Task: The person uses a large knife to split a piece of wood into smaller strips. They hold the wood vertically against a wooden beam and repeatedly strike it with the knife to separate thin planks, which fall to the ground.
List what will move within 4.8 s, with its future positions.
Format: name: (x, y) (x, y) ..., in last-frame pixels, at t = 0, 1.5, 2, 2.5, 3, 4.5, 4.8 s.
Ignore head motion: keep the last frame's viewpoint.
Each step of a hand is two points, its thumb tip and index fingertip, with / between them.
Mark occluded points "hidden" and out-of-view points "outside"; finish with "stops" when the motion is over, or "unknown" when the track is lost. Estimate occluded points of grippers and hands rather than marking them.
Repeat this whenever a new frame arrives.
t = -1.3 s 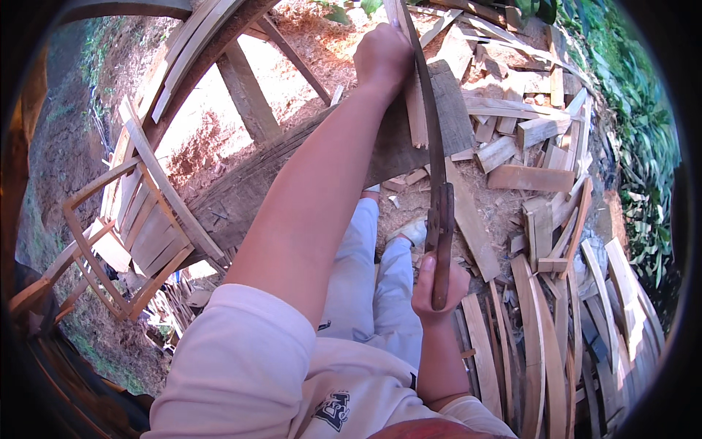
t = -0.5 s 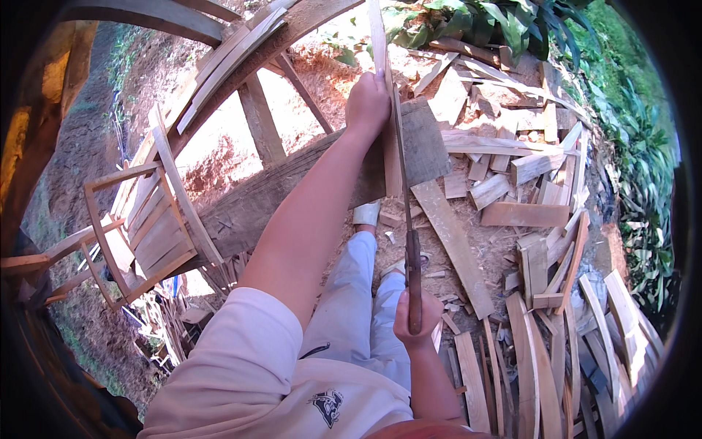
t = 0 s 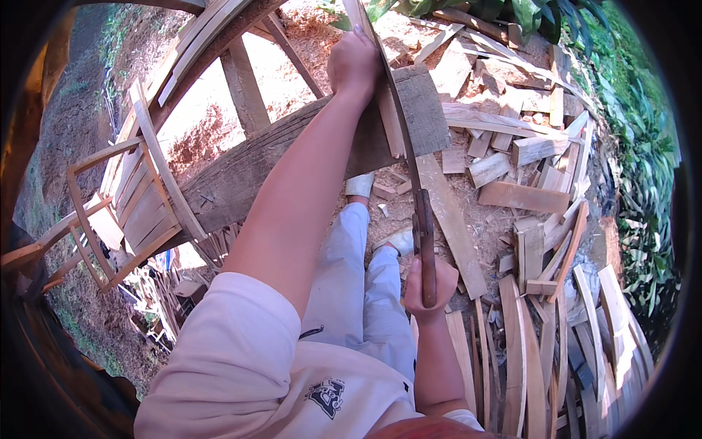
hand saw with wooden handle: (414, 170) (423, 163) (426, 192) (421, 151) (425, 170) (423, 149) (428, 188)
long pale wooden strip: (377, 71) (394, 84) (395, 91) (395, 88) (398, 92) (405, 93) (397, 94)
left hand: (358, 28)/(363, 50) (370, 22)/(370, 39) (371, 15)/(370, 32) (369, 22)/(371, 36) stops
right hand: (412, 265)/(414, 272) (422, 252)/(421, 259) (419, 275)/(418, 275) (418, 236)/(415, 240) (422, 262)/(417, 258) (419, 232)/(413, 235) (419, 281)/(417, 274)

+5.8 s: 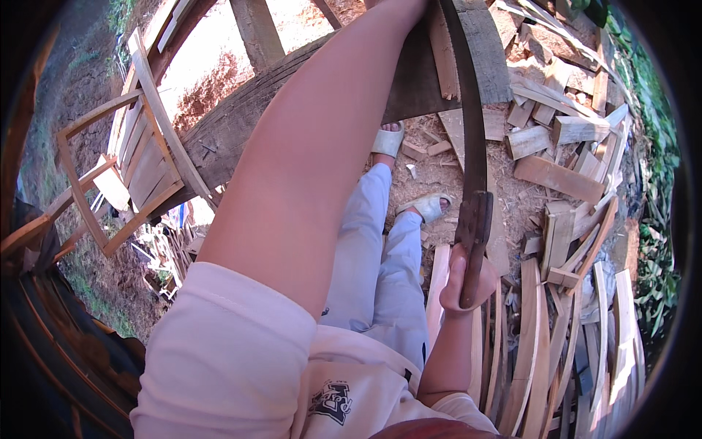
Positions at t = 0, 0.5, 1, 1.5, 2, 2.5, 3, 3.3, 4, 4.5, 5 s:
hand saw with wooden handle: (474, 148) (473, 107) (453, 158) (441, 105) (431, 147) (429, 146) (427, 149) (437, 125) (434, 135) stops
long pale wooden strip: (438, 35) (436, 28) (410, 9) outside outside outside outside outside outside outside outside
right hand: (458, 255)/(456, 249) (465, 228)/(463, 228) (450, 280)/(451, 280) (441, 232)/(448, 234) (439, 276)/(455, 280) (441, 284)/(456, 285) (438, 281)/(451, 283) (438, 258)/(453, 262) (432, 267)/(448, 270) stops

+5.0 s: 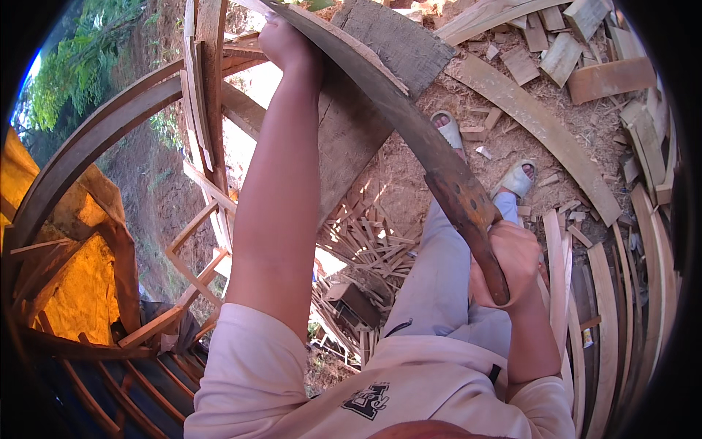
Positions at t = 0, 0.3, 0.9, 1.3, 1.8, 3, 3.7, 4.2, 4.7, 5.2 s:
hand saw with wooden handle: (417, 134) (405, 118) (444, 148) (418, 124) (385, 109) (332, 38) (300, 34) (387, 81) (385, 86) (377, 86)
long pale wooden strip: (321, 22) (317, 21) (330, 25) (340, 26) (359, 32) (374, 38) (374, 31) (376, 37) (363, 30) (323, 16)
left hand: (266, 14)/(296, 16) (272, 14)/(296, 14) (270, 14)/(292, 18) (273, 12)/(299, 15) (289, 8)/(318, 18) outside/(329, 10) outside/(336, 12) outside/(331, 6) outside/(322, 6) (301, 9)/(331, 18)
right hand: (475, 261)/(490, 261) (473, 237)/(489, 238) (500, 281)/(511, 283) (481, 248)/(491, 250) (453, 257)/(462, 284) (380, 94)/(400, 109) (350, 76)/(370, 91) (433, 183)/(442, 199) (442, 209)/(448, 222) (426, 206)/(436, 227)

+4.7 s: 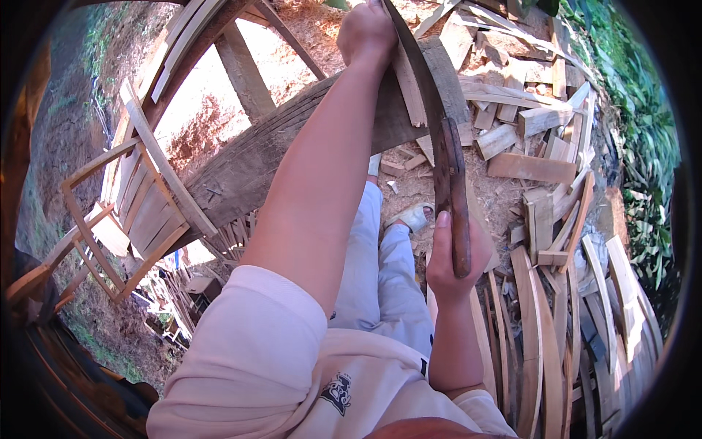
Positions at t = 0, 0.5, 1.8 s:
hand saw with wooden handle: (435, 119) (424, 113) (451, 171)
long pale wooden strip: (399, 57) (379, 26) (402, 51)
left hand: outside/(381, 17) (374, 9)/(379, 31) (376, 2)/(378, 22)
right hand: (440, 217)/(440, 228) (425, 213)/(427, 230) (448, 288)/(444, 292)

